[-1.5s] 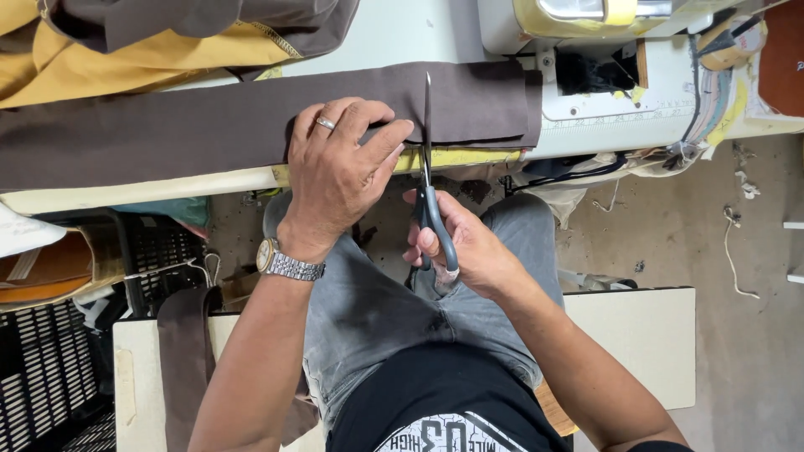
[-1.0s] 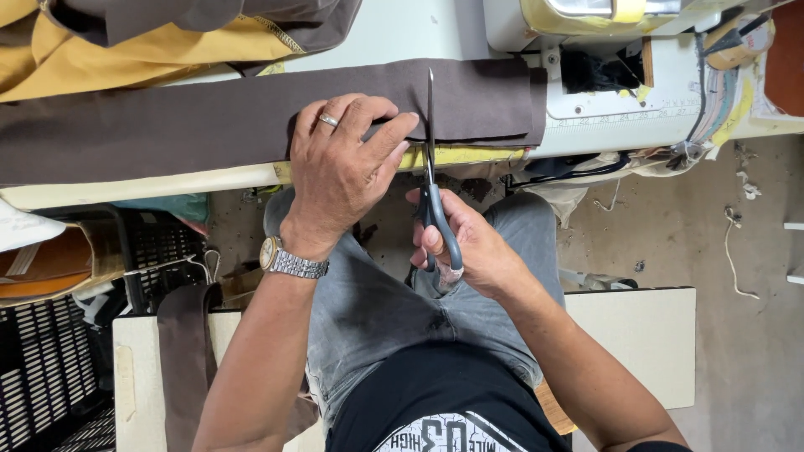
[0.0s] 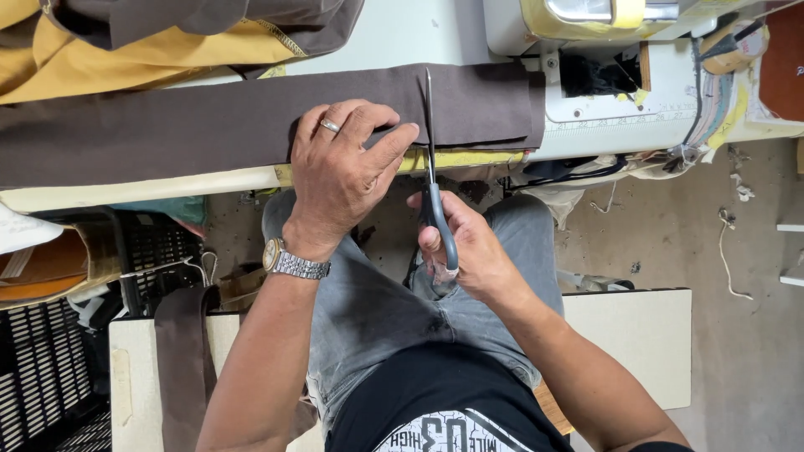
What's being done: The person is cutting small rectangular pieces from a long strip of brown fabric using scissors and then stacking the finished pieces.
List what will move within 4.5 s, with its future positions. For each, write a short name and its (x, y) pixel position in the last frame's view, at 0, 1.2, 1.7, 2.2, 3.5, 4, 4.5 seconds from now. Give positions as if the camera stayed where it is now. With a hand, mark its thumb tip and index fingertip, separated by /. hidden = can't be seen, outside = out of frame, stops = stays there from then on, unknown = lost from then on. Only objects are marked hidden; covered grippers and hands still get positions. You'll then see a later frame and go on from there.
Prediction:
grey-handled scissors: (433, 185) (438, 160) (441, 150) (451, 137) (649, 202) (610, 319) (599, 356)
left hand: (403, 133)/(408, 136) (404, 148)/(406, 152) (407, 155)/(409, 154) (397, 147)/(409, 141) unknown
right hand: (419, 232)/(412, 206) (442, 186)/(420, 196) (440, 168)/(424, 192) (437, 185)/(429, 180) (625, 194)/(614, 198) (595, 332)/(618, 321) (613, 345)/(624, 335)

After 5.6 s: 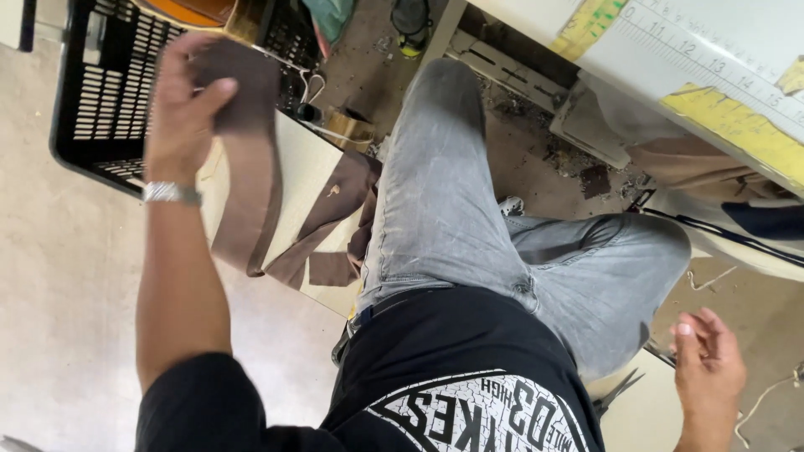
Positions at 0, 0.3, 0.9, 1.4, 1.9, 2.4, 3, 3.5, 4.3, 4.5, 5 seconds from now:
thick bundle of brown fabric strips: (249, 163) (71, 216) (771, 196) (688, 262) (704, 275) (697, 289) (685, 283) (668, 278) (662, 283) (665, 279) (662, 274)
left hand: (238, 90)/(212, 42) outside (718, 236)/outside (640, 277)/(684, 195) (675, 277)/(707, 204) (671, 260)/(692, 215) (649, 261)/(689, 218) (644, 286)/(687, 238) (634, 275)/(679, 239) (634, 267)/(675, 235) (642, 290)/(684, 243)
right hand: (686, 327)/(701, 313) (657, 232)/(664, 206) (726, 238)/(797, 185) (625, 262)/(638, 250) (613, 270)/(626, 260) (620, 270)/(626, 256) (611, 273)/(622, 257) (608, 276)/(622, 260) stops

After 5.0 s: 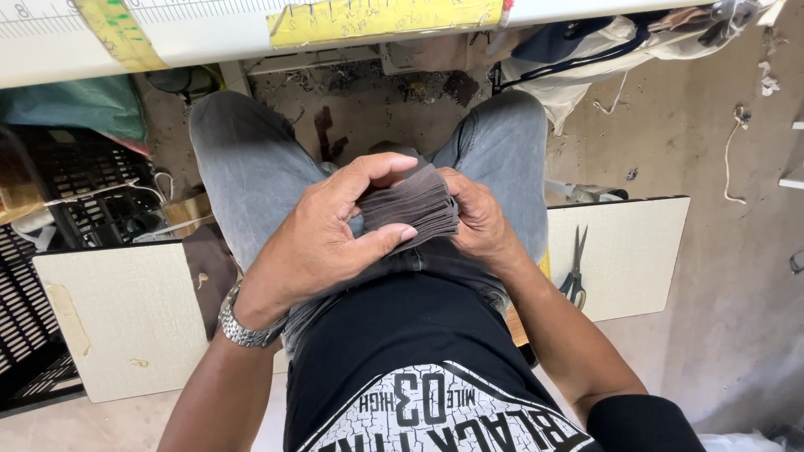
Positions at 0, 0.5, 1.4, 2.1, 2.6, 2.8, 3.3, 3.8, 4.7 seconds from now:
thick bundle of brown fabric strips: (412, 207) (412, 201) (413, 201) (411, 200) (420, 191) (412, 188) (439, 182) (453, 167) (410, 199)
loose brown fabric strip: (207, 274) (207, 274) (207, 274) (207, 274) (207, 274) (207, 274) (207, 308) (139, 314) (387, 154)
left hand: (411, 231)/(414, 163) (405, 220)/(412, 159) (411, 223)/(418, 184) (408, 218)/(415, 178) (392, 212)/(419, 159) (392, 213)/(421, 153) (188, 201)/(173, 251) (10, 278)/outside (376, 160)/(373, 139)
right hand: (424, 218)/(421, 191) (426, 208)/(422, 190) (422, 208)/(418, 182) (424, 201)/(418, 183) (421, 203)/(424, 157) (417, 205)/(418, 168) (473, 190)/(476, 143) (492, 189)/(497, 129) (418, 205)/(421, 183)

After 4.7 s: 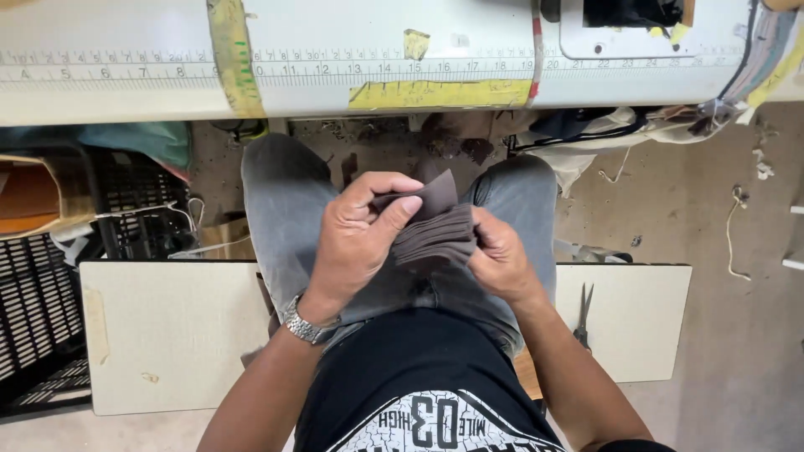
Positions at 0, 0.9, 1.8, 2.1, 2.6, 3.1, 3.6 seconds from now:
thick bundle of brown fabric strips: (435, 237) (430, 224) (555, 119) (492, 8) outside outside outside
left hand: (415, 200)/(415, 182) (403, 196)/(431, 180) (628, 201)/outside (435, 64)/outside (250, 153)/(252, 147) (248, 220)/(251, 224) outside
right hand: (442, 243)/(446, 224) (451, 232)/(463, 174) (424, 189)/(414, 126) (442, 196)/(375, 147) (439, 280)/(374, 240) (389, 222)/(363, 183) (652, 9)/outside

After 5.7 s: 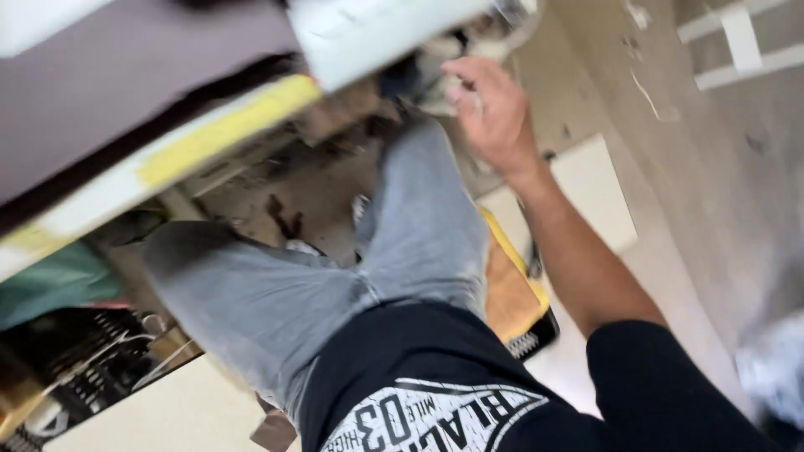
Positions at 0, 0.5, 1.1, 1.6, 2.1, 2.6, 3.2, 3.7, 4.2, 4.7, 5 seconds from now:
grey-handled scissors: (533, 251) (538, 240) (414, 193) (260, 213) (266, 203) (274, 179) (266, 220) (228, 210) (181, 186) (155, 156) (160, 150)
thick bundle of brown fabric strips: (113, 107) (113, 107) (113, 107) outside outside outside outside outside outside outside outside
right hand: (456, 94)/(450, 75) (537, 265)/(546, 244) (452, 243)/(414, 207) (318, 255)/(288, 227) (323, 245)/(299, 209) (329, 225)/(308, 185) (320, 280)/(293, 230) (281, 267)/(261, 224) (242, 243)/(234, 197) (177, 210)/(204, 180) (176, 218)/(211, 187)

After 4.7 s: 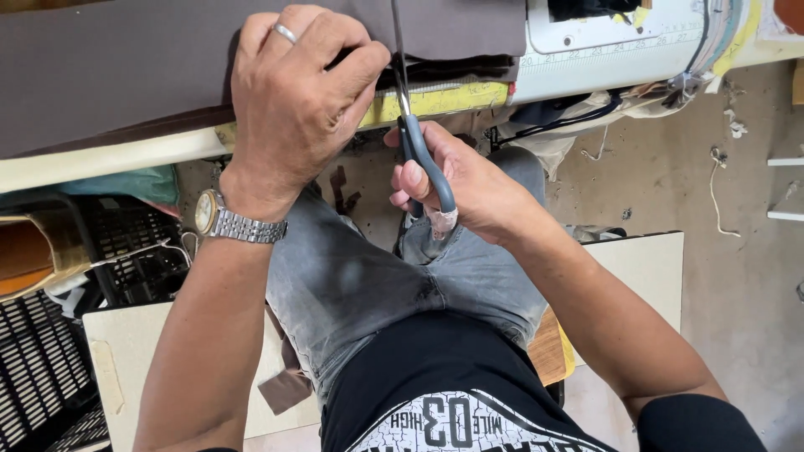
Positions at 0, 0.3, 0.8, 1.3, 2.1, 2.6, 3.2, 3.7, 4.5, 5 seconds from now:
grey-handled scissors: (406, 113) (402, 110) (400, 87) (397, 67) (398, 43) (399, 42) (436, 39) (464, 82) (445, 179) (454, 174)
thick bundle of brown fabric strips: (201, 69) (203, 66) (189, 62) (175, 70) (152, 66) (152, 67) (152, 72) (156, 56) (186, 78) (194, 75)
left hand: (369, 49)/(373, 65) (361, 53)/(371, 66) (368, 62)/(371, 63) (367, 72)/(373, 64) (374, 68)/(382, 62) (375, 67)/(383, 62) (374, 69)/(381, 61) (108, 89)/(87, 62) (378, 62)/(377, 44) (352, 64)/(377, 42)
right hand: (402, 167)/(386, 144) (385, 172)/(390, 153) (393, 138)/(383, 136) (395, 101)/(407, 134) (392, 36)/(398, 113) (381, 67)/(408, 124) (412, 121)/(408, 114) (456, 123)/(437, 131) (462, 245)/(420, 213) (480, 237)/(426, 207)

